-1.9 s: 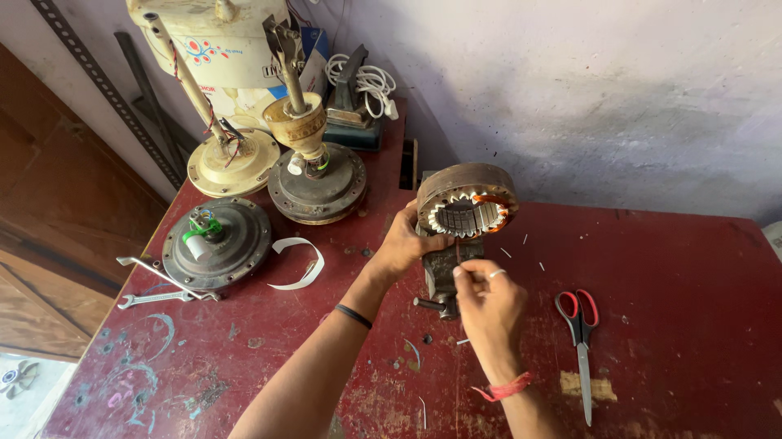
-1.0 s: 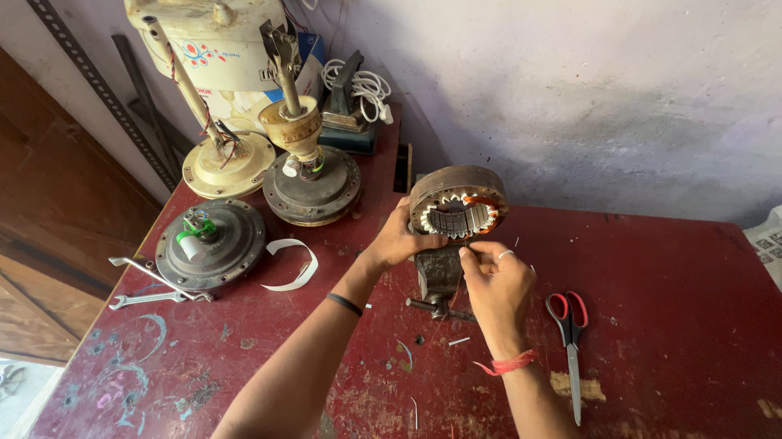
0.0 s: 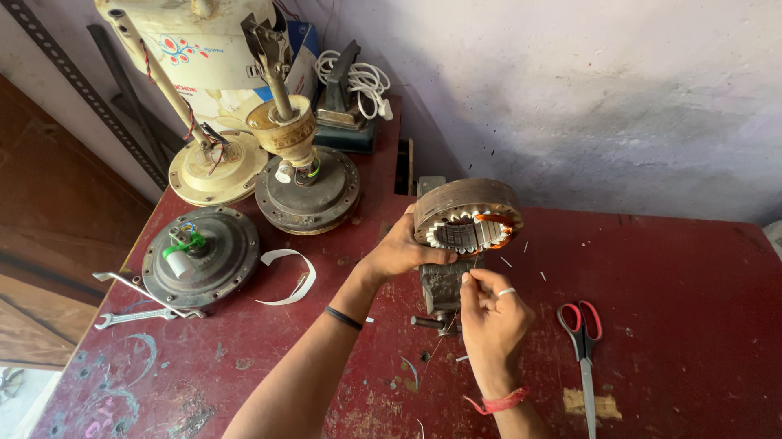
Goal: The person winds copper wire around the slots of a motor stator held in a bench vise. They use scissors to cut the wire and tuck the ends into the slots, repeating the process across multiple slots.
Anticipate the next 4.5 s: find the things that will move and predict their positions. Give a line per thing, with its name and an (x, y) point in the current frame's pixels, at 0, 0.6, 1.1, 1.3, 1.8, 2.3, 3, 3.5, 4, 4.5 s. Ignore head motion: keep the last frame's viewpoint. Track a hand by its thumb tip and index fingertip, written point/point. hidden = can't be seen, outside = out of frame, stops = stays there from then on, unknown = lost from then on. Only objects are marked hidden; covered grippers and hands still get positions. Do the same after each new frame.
thin copper wire: (463, 293) (459, 297) (457, 287) (454, 292) (470, 292) (469, 299) (472, 306) (476, 308) (479, 317) (479, 322)
left hand: (451, 260)/(443, 199) (448, 262)/(443, 198) (449, 263)/(443, 199) (445, 263)/(442, 199) (448, 261)/(451, 212) (444, 263)/(446, 217) (449, 263)/(446, 208) (452, 254)/(446, 207) (465, 260)/(449, 199) (464, 255)/(458, 216)
right hand: (467, 278)/(473, 271) (466, 268)/(472, 259) (456, 288)/(464, 278) (453, 298)/(458, 288) (481, 255)/(507, 191) (468, 262)/(474, 218) (474, 262)/(481, 213) (475, 257)/(483, 213) (479, 258)/(484, 212) (479, 267)/(501, 242)

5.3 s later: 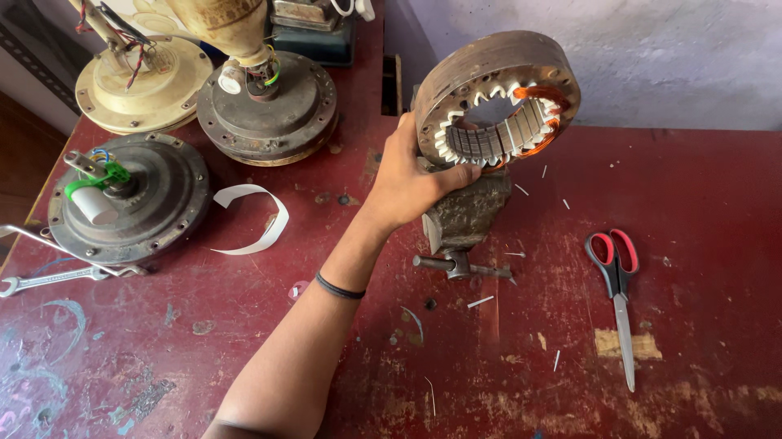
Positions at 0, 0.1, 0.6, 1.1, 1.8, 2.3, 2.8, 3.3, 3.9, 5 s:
thin copper wire: (497, 262) (489, 265) (510, 280) (502, 218) (493, 232) (500, 226) (498, 214) (492, 242) (489, 254) (475, 261)
left hand: (476, 173)/(465, 123) (474, 173)/(464, 121) (469, 170)/(463, 117) (469, 176)/(459, 121) (466, 171)/(462, 122) (468, 171)/(461, 121) (467, 182)/(462, 129) (468, 182)/(460, 128) (462, 179)/(454, 135) (477, 236)/(501, 205)
right hand: (531, 373)/(530, 361) (547, 388)/(547, 370) (515, 200)/(516, 193) (521, 382)/(522, 373) (499, 159)/(505, 106) (503, 163)/(508, 113) (500, 172)/(505, 117) (490, 178)/(508, 115) (506, 312)/(498, 300) (456, 289)/(485, 244)

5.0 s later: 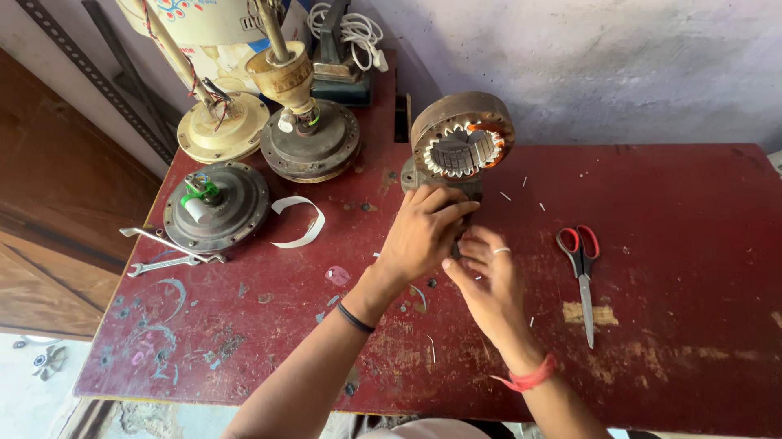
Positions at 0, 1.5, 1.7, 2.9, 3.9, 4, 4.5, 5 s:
thin copper wire: (459, 244) (485, 190) (484, 193) (479, 237) (471, 244) (471, 247) stops
left hand: (459, 226)/(474, 204) (450, 195)/(426, 181) (452, 188)/(409, 153) (455, 183)/(449, 141) (451, 189)/(452, 143) (452, 188)/(452, 139) (454, 186)/(451, 147) (455, 183)/(445, 138)
right hand: (446, 264)/(469, 234) (488, 163)/(491, 158) (487, 161)/(489, 154) (475, 185)/(488, 176) (470, 185)/(471, 182) (472, 182)/(473, 178) (476, 178)/(478, 175) (477, 177)/(482, 172)

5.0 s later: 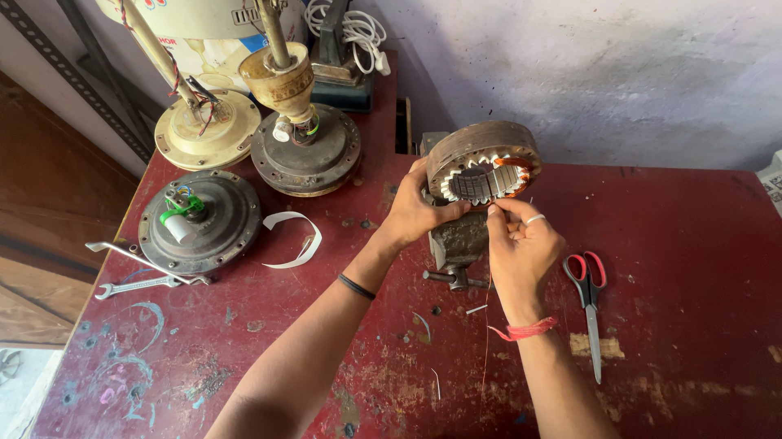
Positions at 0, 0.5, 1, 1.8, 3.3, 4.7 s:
thin copper wire: (490, 283) (490, 244) (493, 246) (483, 254) (486, 266) (498, 223)
left hand: (468, 210)/(457, 160) (466, 212)/(460, 163) (466, 211)/(465, 167) (462, 210)/(461, 169) (461, 214)/(457, 174) (466, 213)/(462, 175)
right hand: (493, 206)/(498, 201) (494, 215)/(499, 209) (494, 246)/(497, 238) (512, 210)/(561, 151) (487, 215)/(487, 163) (494, 223)/(503, 215)

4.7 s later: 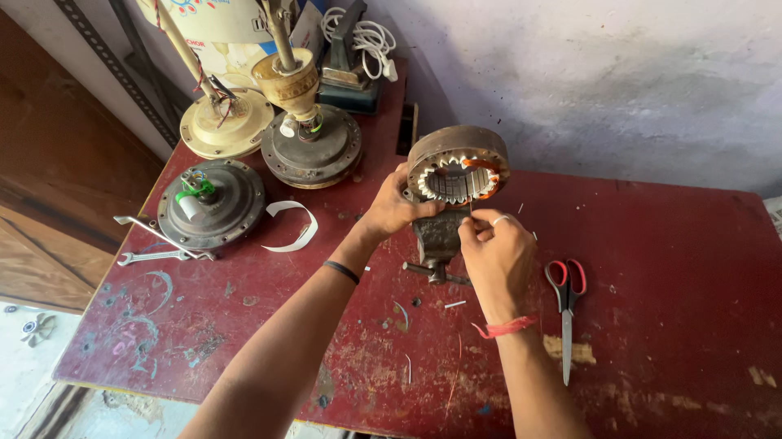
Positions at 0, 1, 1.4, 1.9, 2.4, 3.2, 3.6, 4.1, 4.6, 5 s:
thin copper wire: (470, 222) (461, 264) (460, 258) (460, 261) (464, 262) (442, 323) (431, 339) (479, 285) (482, 272) (484, 267)
left hand: (442, 211)/(442, 175) (446, 209)/(442, 165) (445, 209)/(441, 165) (445, 210)/(445, 174) (443, 207)/(444, 175) (417, 231)/(404, 183) (448, 269)/(460, 252) (452, 254)/(451, 234) (448, 228)/(428, 220) (400, 194)/(400, 192)
right hand: (466, 222)/(475, 214) (490, 215)/(524, 163) (466, 206)/(473, 173) (467, 218)/(487, 204) (467, 266)/(465, 264) (440, 398)/(444, 403) (440, 397)/(442, 406) (483, 302)/(479, 306) (489, 219)/(494, 221) (495, 198)/(501, 210)

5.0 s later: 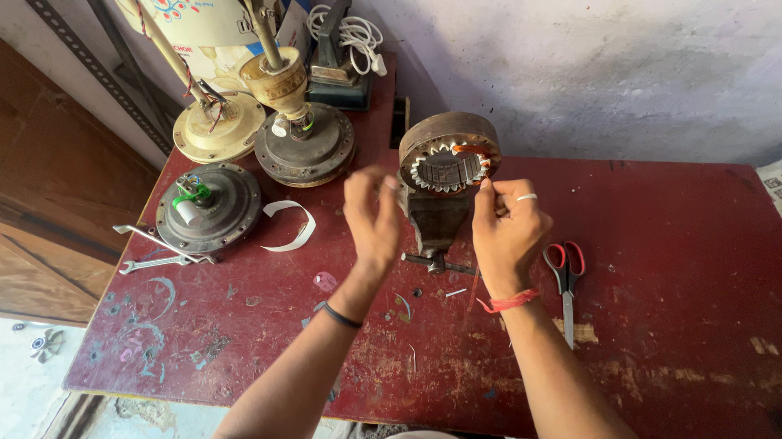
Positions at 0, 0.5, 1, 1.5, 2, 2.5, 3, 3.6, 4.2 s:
thin copper wire: (479, 250) (471, 247) (475, 206) (434, 195) (435, 199) (438, 203) (444, 249) (462, 230) (474, 242)
left hand: (393, 183)/(393, 181) (410, 101)/(446, 159) (450, 104)/(462, 148) (423, 87)/(463, 132) (396, 153)/(429, 154) (437, 207)/(442, 169) (438, 207)/(440, 162) (442, 201)/(438, 162) (441, 203)/(442, 149)
right hand: (486, 181)/(493, 192) (478, 178)/(483, 187) (480, 177)/(484, 184) (430, 218)/(439, 199) (441, 216)/(442, 202) (439, 209)/(443, 197) (444, 274)/(438, 271) (460, 236)/(455, 241) (478, 251)/(472, 258)

